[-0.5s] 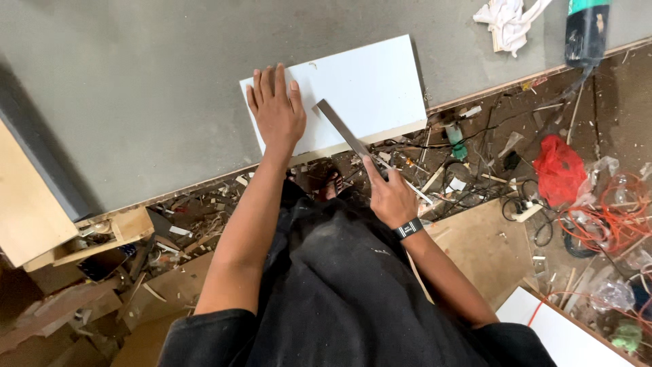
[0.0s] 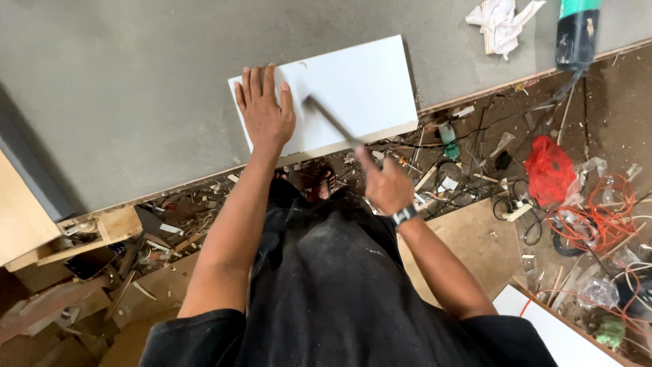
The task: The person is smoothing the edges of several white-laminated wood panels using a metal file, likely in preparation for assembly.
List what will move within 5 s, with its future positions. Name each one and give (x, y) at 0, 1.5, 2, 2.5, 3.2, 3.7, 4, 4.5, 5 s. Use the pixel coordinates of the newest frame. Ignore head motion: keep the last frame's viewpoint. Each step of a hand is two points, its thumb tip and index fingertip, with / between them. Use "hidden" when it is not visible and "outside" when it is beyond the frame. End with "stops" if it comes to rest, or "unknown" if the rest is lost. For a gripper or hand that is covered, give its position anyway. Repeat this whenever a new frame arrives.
flat metal file with handle: (344, 133) (299, 151) (283, 137) (283, 145) (341, 179) (271, 163) (263, 167) (358, 127) (416, 111)
left hand: (283, 87)/(271, 66) (275, 145)/(301, 128) (274, 137)/(296, 115) (269, 135)/(293, 117) (253, 194)/(257, 170) (216, 151)/(216, 139) (246, 83)/(237, 54) (262, 78)/(261, 69) (279, 80)/(272, 50)
right hand: (363, 160)/(359, 141) (305, 187)/(306, 166) (286, 175)/(292, 153) (274, 176)/(282, 154) (343, 214)/(351, 194) (293, 199)/(285, 180) (281, 197)/(269, 179) (347, 169)/(351, 147) (405, 158)/(410, 132)

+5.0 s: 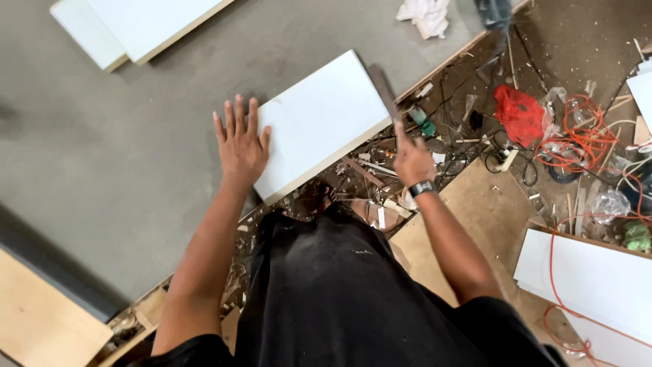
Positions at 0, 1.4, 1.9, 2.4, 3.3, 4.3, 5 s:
flat metal file with handle: (391, 107) (363, 144) (359, 126) (365, 118) (368, 115) (451, 97) (410, 80)
left hand: (270, 123)/(254, 100) (341, 99)/(313, 79) (346, 101)/(312, 76) (355, 102)/(312, 76) (359, 102)/(315, 78) (410, 149)/(404, 111) (286, 212)/(262, 212)
right hand: (396, 149)/(393, 126) (393, 160)/(376, 150) (391, 144)/(373, 133) (401, 135)/(384, 126) (404, 132)/(386, 122) (457, 137)/(457, 119) (419, 113)/(425, 100)

